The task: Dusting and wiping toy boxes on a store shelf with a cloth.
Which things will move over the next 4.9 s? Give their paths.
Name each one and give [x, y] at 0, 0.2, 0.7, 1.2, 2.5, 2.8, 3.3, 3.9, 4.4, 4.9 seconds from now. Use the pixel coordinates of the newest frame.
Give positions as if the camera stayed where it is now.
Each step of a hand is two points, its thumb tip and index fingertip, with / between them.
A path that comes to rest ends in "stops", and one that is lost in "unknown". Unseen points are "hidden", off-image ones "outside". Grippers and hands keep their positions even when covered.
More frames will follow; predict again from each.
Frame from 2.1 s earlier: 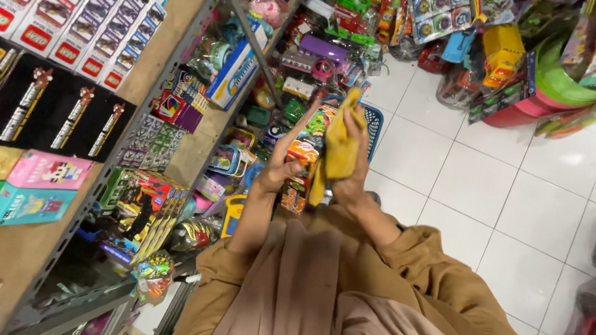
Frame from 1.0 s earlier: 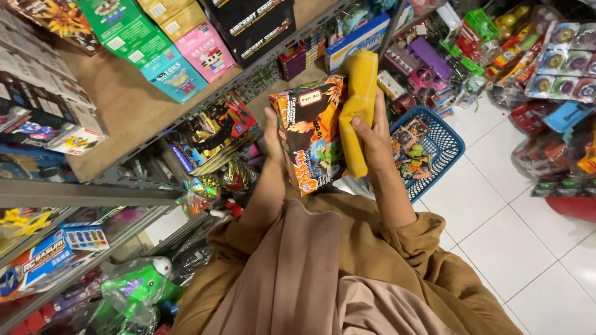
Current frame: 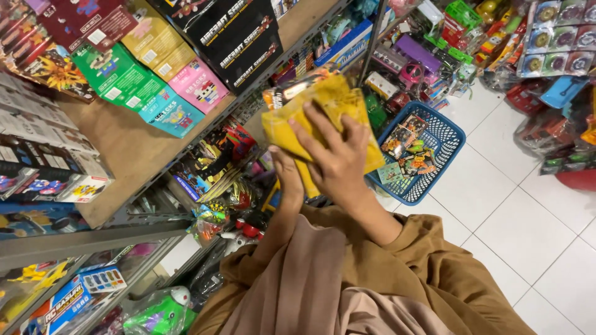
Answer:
orange and black toy box: [300, 102] [279, 118] [300, 108] [304, 164] [254, 116] [265, 118] [274, 120] [273, 127] [287, 150] [297, 152]
yellow cloth: [319, 126] [335, 139] [357, 130] [302, 110] [252, 246] [236, 104] [309, 100] [292, 114] [294, 112] [326, 117]
left hand: [276, 144]/[282, 122] [257, 138]/[264, 121] [272, 122]/[298, 106] [280, 139]/[294, 126] [235, 289]/[230, 279] [266, 147]/[263, 133] [266, 135]/[260, 118] [281, 166]/[258, 102] [313, 184]/[245, 118] [306, 203]/[255, 115]
right hand: [307, 142]/[302, 118] [326, 161]/[321, 137] [338, 143]/[355, 125] [308, 112]/[309, 79] [121, 309]/[127, 288] [224, 121]/[208, 87] [299, 111]/[304, 68] [289, 124]/[286, 87] [290, 108]/[286, 77] [321, 117]/[315, 107]

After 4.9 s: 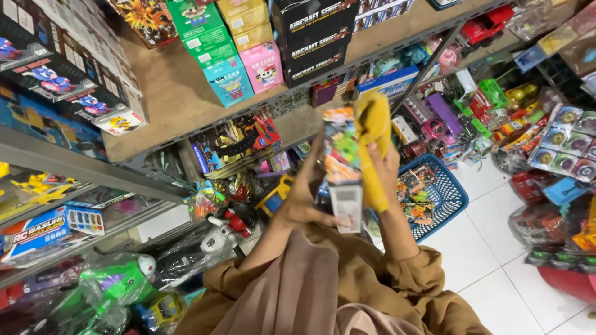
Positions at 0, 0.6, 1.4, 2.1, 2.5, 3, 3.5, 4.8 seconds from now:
orange and black toy box: [342, 167] [298, 136] [328, 149] [310, 136] [331, 138] [398, 160] [415, 149] [370, 132]
yellow cloth: [374, 144] [347, 178] [392, 163] [346, 194] [392, 193] [448, 181] [433, 164] [425, 151]
left hand: [344, 215]/[318, 122] [291, 155]/[306, 138] [344, 205]/[307, 134] [323, 180]/[305, 134] [338, 182]/[337, 149] [408, 206]/[380, 121] [413, 190]/[401, 127] [336, 131]/[359, 115]
right hand: [372, 143]/[366, 133] [342, 181]/[357, 169] [395, 173]/[401, 150] [334, 192]/[358, 187] [380, 185]/[411, 174] [453, 176]/[436, 143] [431, 160]/[442, 127] [416, 149]/[439, 115]

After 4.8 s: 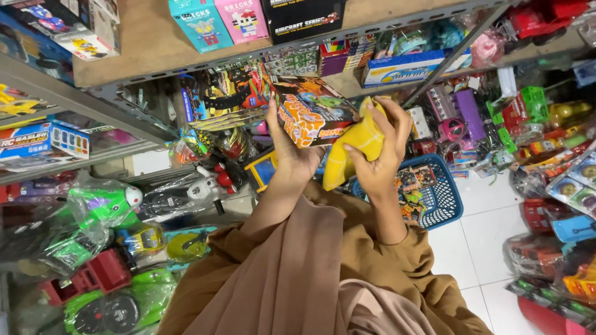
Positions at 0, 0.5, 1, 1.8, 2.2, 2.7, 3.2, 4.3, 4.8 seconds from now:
orange and black toy box: [312, 112] [319, 120] [293, 121] [263, 94] [250, 63] [269, 113] [253, 120] [253, 134] [262, 135]
yellow cloth: [354, 144] [375, 144] [340, 150] [274, 74] [268, 85] [275, 43] [276, 69] [301, 89] [289, 71]
left hand: [269, 101]/[308, 91] [271, 107]/[311, 100] [264, 113]/[290, 101] [252, 81]/[279, 75] [222, 50]/[247, 38] [255, 98]/[275, 106] [243, 108]/[266, 100] [237, 120]/[265, 118] [242, 117]/[273, 109]
right hand: [347, 140]/[375, 107] [377, 137]/[379, 121] [334, 146]/[350, 119] [263, 72]/[269, 43] [258, 88]/[259, 59] [262, 39]/[282, 14] [269, 66]/[292, 29] [294, 85]/[311, 71] [282, 71]/[294, 58]

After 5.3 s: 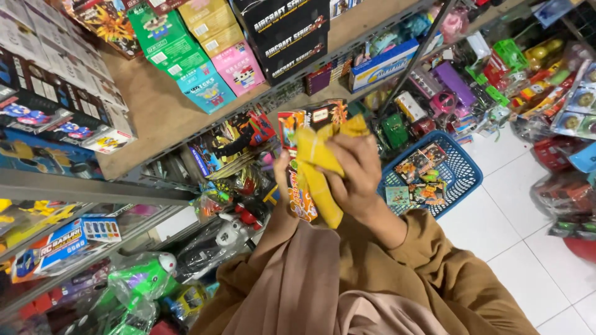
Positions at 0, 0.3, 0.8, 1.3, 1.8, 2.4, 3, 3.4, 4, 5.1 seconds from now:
orange and black toy box: [313, 154] [310, 161] [297, 127] [298, 119] [313, 137] [337, 135] [368, 142] [374, 146] [358, 140] [333, 136]
yellow cloth: [324, 166] [335, 125] [301, 142] [303, 159] [337, 141] [379, 118] [421, 154] [438, 146] [404, 184] [366, 192]
left hand: [282, 153]/[314, 139] [285, 148]/[313, 135] [260, 128]/[287, 113] [263, 122]/[292, 110] [286, 122]/[316, 110] [315, 120]/[345, 109] [338, 131]/[337, 116] [352, 134]/[352, 122] [343, 138]/[339, 119] [316, 170]/[343, 146]
right hand: [326, 154]/[336, 138] [337, 123]/[352, 102] [307, 137]/[291, 109] [312, 153]/[295, 123] [338, 144]/[325, 114] [387, 121]/[383, 87] [429, 144]/[444, 115] [446, 142]/[460, 109] [413, 173]/[424, 146] [375, 179]/[366, 162]

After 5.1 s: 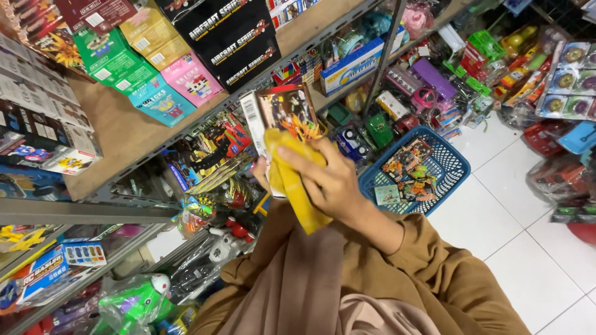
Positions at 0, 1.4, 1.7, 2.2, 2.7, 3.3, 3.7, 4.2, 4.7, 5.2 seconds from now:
orange and black toy box: [281, 130] [329, 165] [335, 191] [342, 196] [302, 154] [304, 143] [333, 166] [324, 159] [310, 154] [296, 126]
yellow cloth: [296, 177] [361, 166] [393, 151] [394, 151] [329, 173] [323, 191] [355, 164] [358, 150] [347, 139] [329, 117]
left hand: [267, 165]/[293, 140] [321, 192]/[323, 145] [322, 221]/[339, 153] [320, 225]/[348, 159] [293, 173]/[313, 149] [290, 160]/[311, 146] [316, 172]/[333, 163] [307, 165]/[334, 150] [292, 161]/[315, 144] [274, 139]/[302, 122]
right hand: [307, 164]/[288, 147] [360, 158]/[362, 148] [394, 144]/[373, 132] [396, 151]/[377, 132] [340, 171]/[332, 153] [329, 180]/[319, 167] [366, 158]/[365, 135] [363, 149]/[360, 124] [350, 138]/[343, 116] [330, 115]/[323, 95]

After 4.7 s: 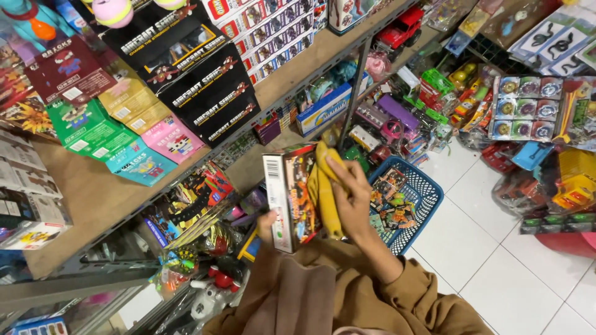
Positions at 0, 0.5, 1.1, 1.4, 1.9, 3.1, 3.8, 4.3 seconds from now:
orange and black toy box: [292, 197] [276, 173] [287, 186] [260, 167] [275, 183] [275, 185] [231, 202] [296, 190]
yellow cloth: [328, 184] [308, 165] [315, 162] [259, 215] [285, 178] [306, 202] [261, 201] [317, 160]
left hand: [275, 207]/[295, 186] [255, 188]/[280, 168] [265, 195]/[285, 172] [239, 187]/[258, 177] [261, 191]/[278, 181] [255, 197]/[272, 180] [215, 222]/[232, 196] [280, 197]/[299, 177]
right hand: [331, 182]/[322, 164] [308, 162]/[300, 145] [316, 159]/[310, 135] [273, 199]/[253, 184] [293, 171]/[283, 150] [310, 192]/[292, 177] [267, 190]/[251, 171] [322, 154]/[312, 132]

